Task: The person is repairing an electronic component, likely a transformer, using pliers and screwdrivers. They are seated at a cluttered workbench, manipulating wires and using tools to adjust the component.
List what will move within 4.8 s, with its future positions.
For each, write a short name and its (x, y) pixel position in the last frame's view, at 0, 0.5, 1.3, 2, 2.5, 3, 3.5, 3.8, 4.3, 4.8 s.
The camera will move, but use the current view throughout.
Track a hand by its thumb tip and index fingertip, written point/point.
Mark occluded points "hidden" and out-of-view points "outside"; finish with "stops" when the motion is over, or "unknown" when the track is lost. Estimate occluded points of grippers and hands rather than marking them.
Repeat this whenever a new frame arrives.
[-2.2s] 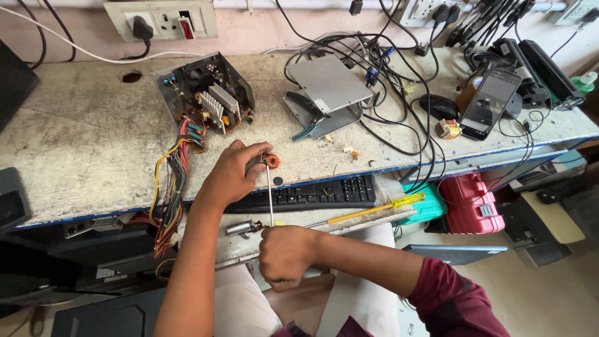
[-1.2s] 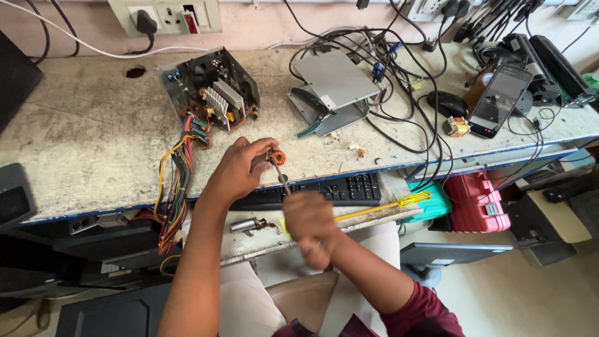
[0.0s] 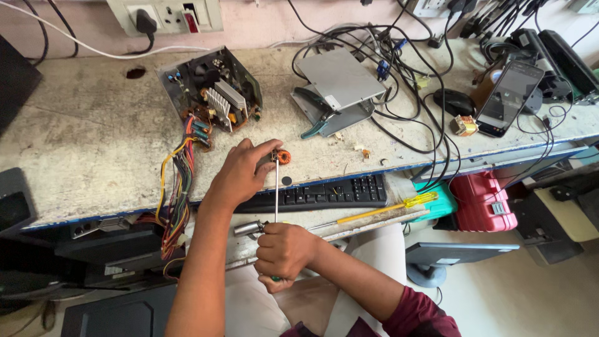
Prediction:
green-handled screwdriver: (276, 219) (290, 180) (307, 160) (296, 197) (277, 192) (259, 195) (266, 199) (263, 206) (251, 201) (236, 195)
long yellow screwdriver: (377, 212) (377, 212) (377, 212) (377, 212) (377, 212) (371, 213) (414, 222) (398, 171) (364, 171) (297, 85)
left hand: (272, 168)/(278, 142) (275, 167)/(276, 143) (277, 166)/(268, 142) (279, 190)/(272, 167) (295, 229)/(291, 188) (277, 240)/(264, 212) (289, 246)/(274, 214) (281, 260)/(270, 232) (259, 243)/(252, 219) (239, 213)/(238, 212)
right hand: (263, 276)/(275, 264) (314, 211)/(315, 223) (351, 154)/(338, 181) (317, 235)/(314, 239) (300, 203)/(305, 187) (417, 191)/(428, 200) (498, 213)/(492, 205) (546, 199)/(479, 186) (495, 196)/(428, 191) outside/(339, 9)

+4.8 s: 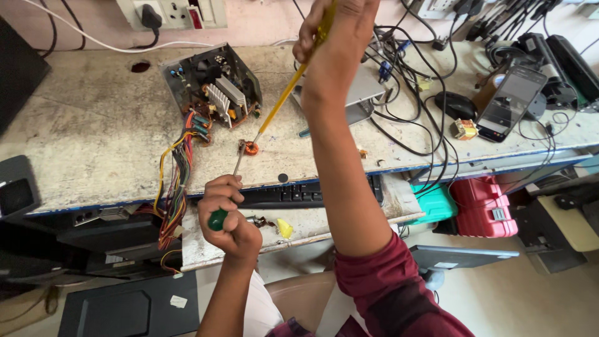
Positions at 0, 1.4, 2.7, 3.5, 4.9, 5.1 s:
green-handled screwdriver: (230, 187) (219, 139) (211, 133) (229, 137) (254, 113) (253, 116)
long yellow screwdriver: (295, 80) (264, 247) (271, 81) (265, 229) (283, 114) (248, 136)
small copper toroid coil: (250, 148) (258, 162) (247, 160) hidden (258, 163) (255, 166)
left hand: (232, 205)/(232, 204) (205, 106)/(214, 120) (144, 99)/(181, 110) (233, 139)/(237, 146) (241, 89)/(260, 107) (262, 110)/(250, 81)
right hand: outside/(338, 5) outside/(275, 329) outside (268, 313)/(284, 300) (303, 35)/(279, 54) (217, 89)/(247, 113)

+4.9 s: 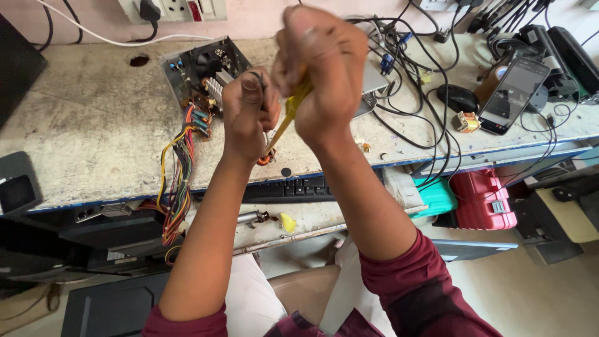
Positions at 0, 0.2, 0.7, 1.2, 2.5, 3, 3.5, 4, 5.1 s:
green-handled screwdriver: (259, 108) (258, 111) (255, 120) (252, 129) (249, 111) (275, 142) (275, 123) (236, 123) (240, 114)
long yellow screwdriver: (292, 108) (258, 127) (247, 108) (237, 93) (316, 186) (215, 87) (210, 142) (154, 151) (174, 160)
small copper toroid coil: (265, 158) (261, 162) (258, 172) hidden hidden (266, 189) (272, 182) (257, 156) (263, 158)
left hand: (246, 84)/(265, 102) (267, 105)/(254, 75) (244, 114)/(238, 71) (242, 120)/(255, 89) (322, 216)/(339, 188) (180, 57)/(220, 71) (206, 165)/(232, 147) (141, 172)/(162, 148) (168, 175)/(193, 141)
right hand: (311, 26)/(286, 47) (225, 83)/(254, 108) (199, 71)/(198, 88) (262, 68)/(221, 26) (250, 78)/(234, 101) (284, 104)/(265, 126) (287, 94)/(262, 111) (182, 74)/(176, 86) (220, 69)/(215, 98)

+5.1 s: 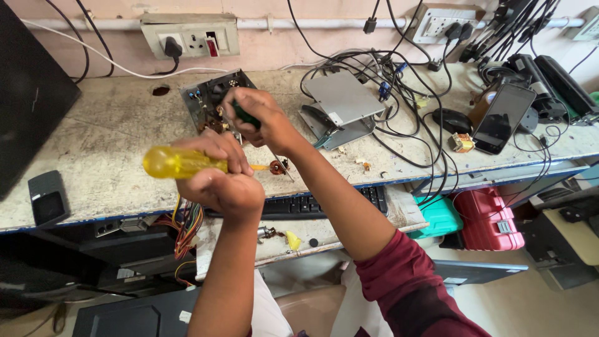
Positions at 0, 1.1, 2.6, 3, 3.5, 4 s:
green-handled screwdriver: (256, 131) (340, 164) (292, 115) (272, 101) (280, 110) (300, 124)
long yellow screwdriver: (206, 166) (348, 240) (254, 159) (256, 154) (243, 146) (315, 227)
small copper toroid coil: (278, 168) (306, 172) (287, 173) (282, 169) (279, 160) (282, 161)
left hand: (204, 176)/(220, 151) (389, 275)/(381, 275) (267, 178)/(270, 143) (271, 172)/(272, 145) (251, 159)/(256, 137) (347, 241)/(331, 232)
right hand: (241, 93)/(236, 118) (381, 124)/(371, 162) (283, 78)/(274, 87) (254, 83)/(254, 88) (265, 78)/(264, 79) (303, 87)/(299, 99)

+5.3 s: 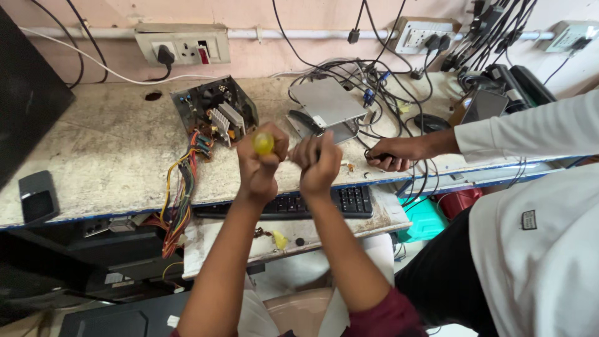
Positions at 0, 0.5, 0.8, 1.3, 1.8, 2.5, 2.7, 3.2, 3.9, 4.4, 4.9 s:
green-handled screwdriver: (304, 152) (295, 137) (281, 149) (281, 158) (280, 155) (280, 160) (280, 162) (296, 166) (272, 149) (244, 135) (248, 177)
long yellow screwdriver: (265, 148) (254, 160) (244, 131) (274, 120) (275, 108) (236, 100) (276, 110) (293, 117) (300, 130) (320, 138) (303, 120)
left hand: (264, 155)/(274, 149) (253, 162)/(271, 157) (245, 141)/(262, 136) (314, 173)/(259, 117) (291, 154)/(267, 130) (282, 156)/(280, 137) (284, 158)/(279, 142) (308, 165)/(305, 159) (275, 144)/(281, 149) (229, 121)/(241, 124) (247, 186)/(244, 172)
right hand: (333, 133)/(315, 162) (309, 108)/(304, 142) (294, 122)/(286, 92) (290, 136)/(259, 117) (291, 118)/(267, 126) (198, 82)/(198, 90) (267, 54)/(267, 89) (289, 56)/(297, 102) (324, 84)/(325, 126) (348, 99)/(353, 139) (316, 50)/(333, 100)

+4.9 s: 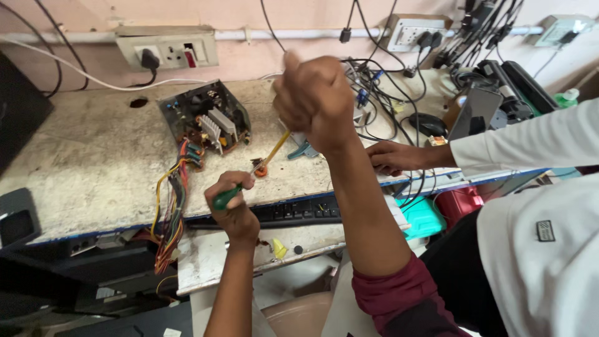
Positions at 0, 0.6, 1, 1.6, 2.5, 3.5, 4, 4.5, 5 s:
green-handled screwdriver: (235, 190) (210, 182) (209, 207) (177, 214) (194, 193) (230, 226) (234, 186) (234, 183) (231, 179)
long yellow screwdriver: (289, 131) (298, 146) (258, 162) (264, 221) (293, 249) (328, 217) (328, 156) (325, 150) (333, 146)
small copper toroid coil: (260, 170) (236, 174) (227, 186) (211, 192) (232, 196) (258, 189) (256, 179) (255, 170) (246, 165)
left hand: (234, 199)/(231, 184) (211, 186)/(211, 180) (220, 202)/(213, 197) (167, 226)/(169, 218) (151, 190)/(171, 190) (273, 208)/(265, 195) (264, 186)/(260, 168) (263, 186)/(261, 163) (254, 175)/(247, 152)
right hand: (299, 58)/(320, 108) (343, 101)/(336, 108) (225, 160)/(256, 178) (313, 275)/(292, 222) (346, 299)/(334, 296) (410, 223)/(390, 241) (380, 119)/(377, 119) (374, 118)/(377, 120) (392, 127)/(394, 127)

